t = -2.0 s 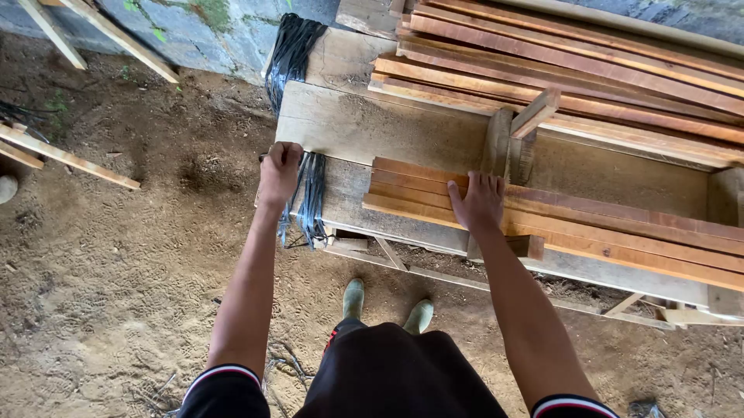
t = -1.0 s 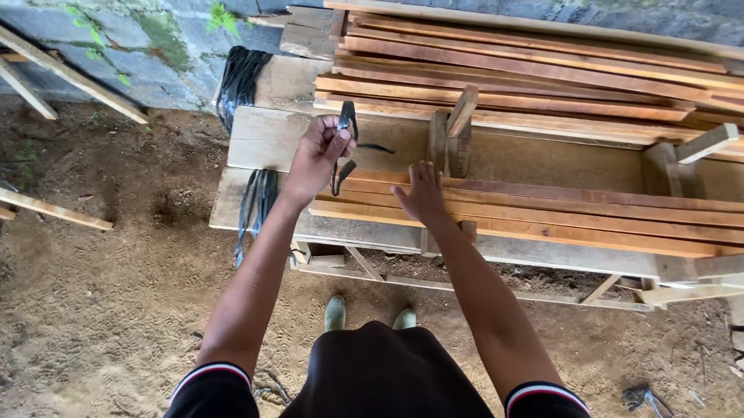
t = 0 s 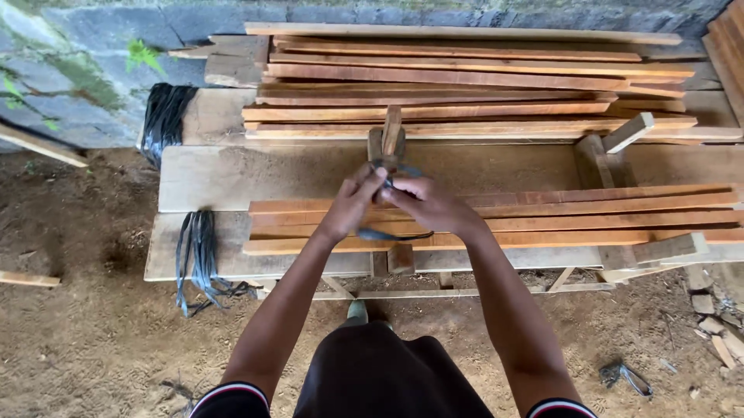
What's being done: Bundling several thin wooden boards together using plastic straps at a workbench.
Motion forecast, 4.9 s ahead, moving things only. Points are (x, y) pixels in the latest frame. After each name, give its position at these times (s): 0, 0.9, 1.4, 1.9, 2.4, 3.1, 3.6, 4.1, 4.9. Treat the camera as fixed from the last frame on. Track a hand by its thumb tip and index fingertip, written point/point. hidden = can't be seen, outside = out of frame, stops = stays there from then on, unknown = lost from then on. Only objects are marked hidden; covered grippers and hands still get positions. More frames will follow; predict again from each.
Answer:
black plastic strap: (388, 186) (452, 159) (481, 186) (498, 183) (508, 177) (487, 177) (489, 178) (467, 205) (457, 243)
left hand: (387, 159)/(393, 177) (448, 142)/(457, 148) (470, 181)/(468, 196) (464, 236)/(468, 236) (444, 255)/(444, 249) (442, 245)/(435, 247) (443, 257)/(444, 250) (449, 246)/(458, 247) (463, 252)/(463, 250)
right hand: (392, 188)/(391, 203) (558, 190)/(561, 188) (467, 197)/(473, 184) (465, 179)/(464, 172) (458, 174)/(461, 183) (444, 185)/(445, 192) (437, 176)/(446, 178) (470, 182)/(462, 181) (458, 170)/(448, 175)

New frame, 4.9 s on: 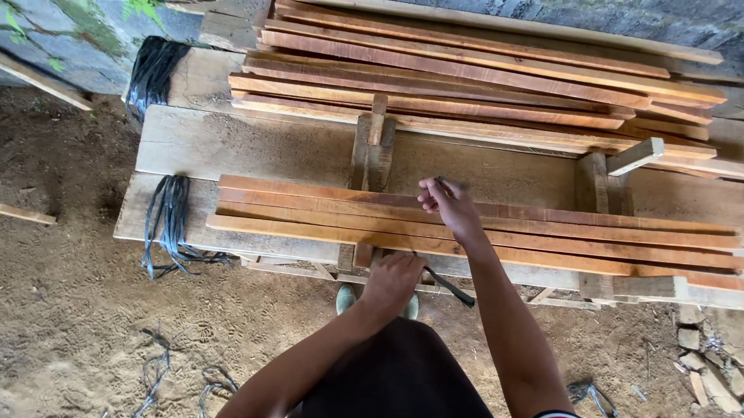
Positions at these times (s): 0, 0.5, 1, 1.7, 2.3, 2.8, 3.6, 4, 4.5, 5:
black plastic strap: (416, 255) (401, 237) (415, 215) (420, 206) (415, 209) (409, 209) (412, 216) (404, 216) (407, 211) (413, 206)
left hand: (422, 266)/(422, 264) (390, 241)/(389, 237) (417, 203)/(417, 195) (425, 191)/(423, 178) (418, 184)/(416, 185) (419, 182)/(413, 182) (426, 186)/(422, 189) (406, 183)/(410, 202) (412, 173)/(417, 179) (429, 176)/(431, 169)
right hand: (430, 181)/(422, 183) (412, 181)/(404, 182) (426, 164)/(420, 168) (420, 158)/(418, 159) (426, 182)/(421, 180) (428, 155)/(426, 153) (428, 165)/(429, 181) (428, 192)/(426, 191) (426, 186)/(422, 187) (424, 155)/(432, 167)

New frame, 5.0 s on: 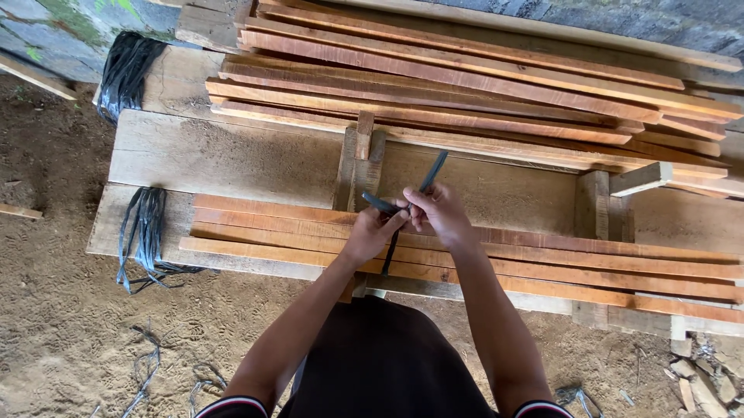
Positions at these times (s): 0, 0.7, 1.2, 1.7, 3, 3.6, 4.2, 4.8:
left hand: (410, 213)/(413, 204) (395, 208)/(395, 206) (386, 212)/(388, 218) (390, 206)/(388, 208) (382, 209)/(384, 211) (380, 208)/(380, 210) (380, 195)/(391, 213) (378, 216)/(369, 230)
right hand: (405, 189)/(414, 201) (408, 211)/(407, 203) (418, 191)/(418, 192) (404, 214)/(401, 214) (399, 189)/(398, 198) (394, 187)/(401, 192) (402, 175)/(397, 179) (384, 169)/(385, 184)

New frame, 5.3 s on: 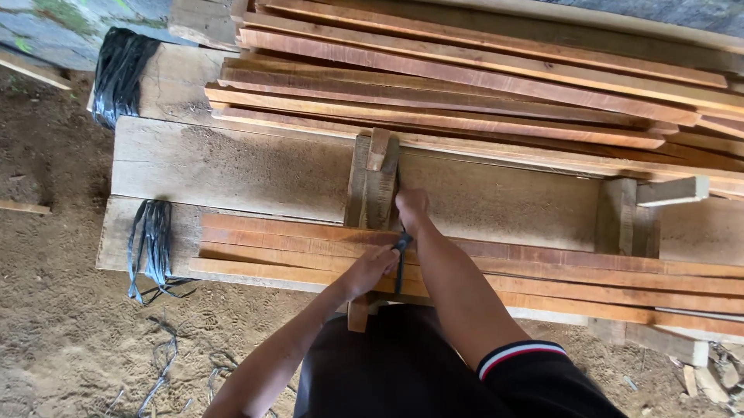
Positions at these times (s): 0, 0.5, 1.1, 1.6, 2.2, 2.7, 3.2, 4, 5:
left hand: (396, 248)/(390, 269) (385, 259)/(385, 255) (384, 219)/(392, 218) (396, 219)/(392, 241) (394, 224)/(389, 249) (412, 232)/(408, 243) (392, 244)/(389, 263) (396, 244)/(399, 256) (404, 230)/(403, 246)
right hand: (404, 192)/(402, 203) (416, 181)/(410, 193) (430, 186)/(426, 195) (413, 178)/(415, 189) (397, 180)/(400, 196) (405, 176)/(403, 190) (399, 189)/(400, 200) (412, 181)/(411, 197) (407, 180)/(413, 196)

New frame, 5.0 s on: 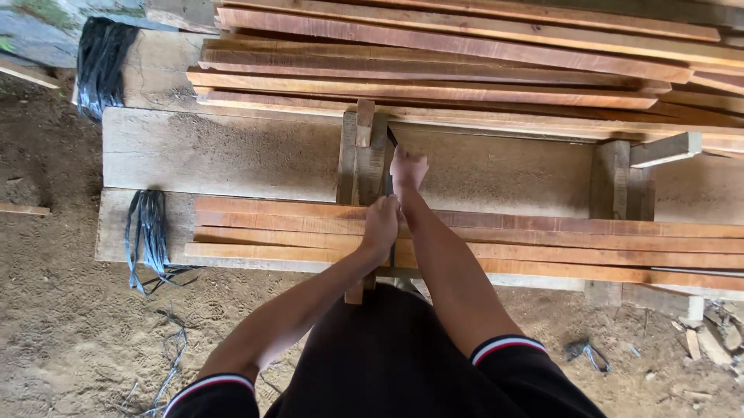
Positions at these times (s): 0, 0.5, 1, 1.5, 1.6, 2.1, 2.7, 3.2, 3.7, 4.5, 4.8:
left hand: (396, 198)/(396, 214) (387, 215)/(381, 236) (390, 212)/(383, 233) (389, 201)/(390, 227) (384, 210)/(388, 230) (400, 220)/(390, 239) (395, 192)/(389, 207) (385, 178)/(381, 201) (392, 207)/(383, 208) (398, 198)/(388, 213) (400, 208)/(395, 212)
right hand: (400, 152)/(406, 168) (397, 157)/(394, 174) (395, 159)/(394, 176) (397, 154)/(395, 173) (396, 154)/(395, 171) (399, 161)/(396, 175) (436, 190)/(432, 202) (399, 236)/(394, 210) (401, 234)/(393, 207) (406, 239)/(398, 211) (422, 231)/(420, 204)

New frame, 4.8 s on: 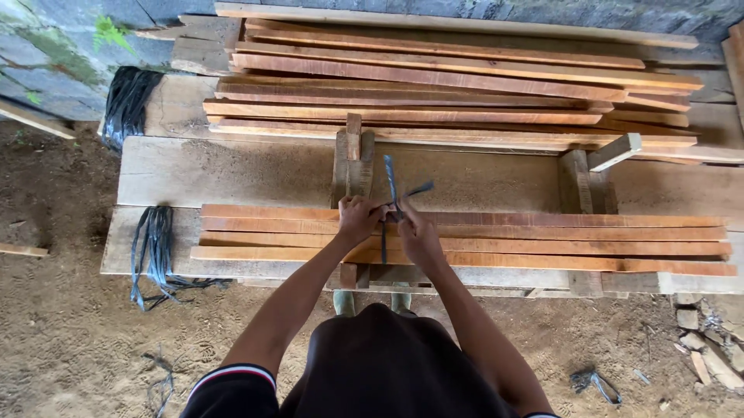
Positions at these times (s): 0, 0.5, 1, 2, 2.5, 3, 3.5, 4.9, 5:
left hand: (386, 208)/(382, 213) (391, 212)/(380, 210) (386, 210)/(380, 213) (383, 217)/(376, 210) (381, 213)/(365, 212) (378, 212)/(369, 211) (377, 215)/(378, 210) (379, 221)/(373, 219) (379, 222)/(373, 221)
right hand: (406, 220)/(402, 197) (375, 187)/(374, 163) (389, 210)/(391, 193) (387, 217)/(382, 206) (380, 211)/(386, 214) (382, 208)/(380, 213) (381, 207)/(387, 220) (390, 204)/(391, 203) (390, 202)/(394, 202)

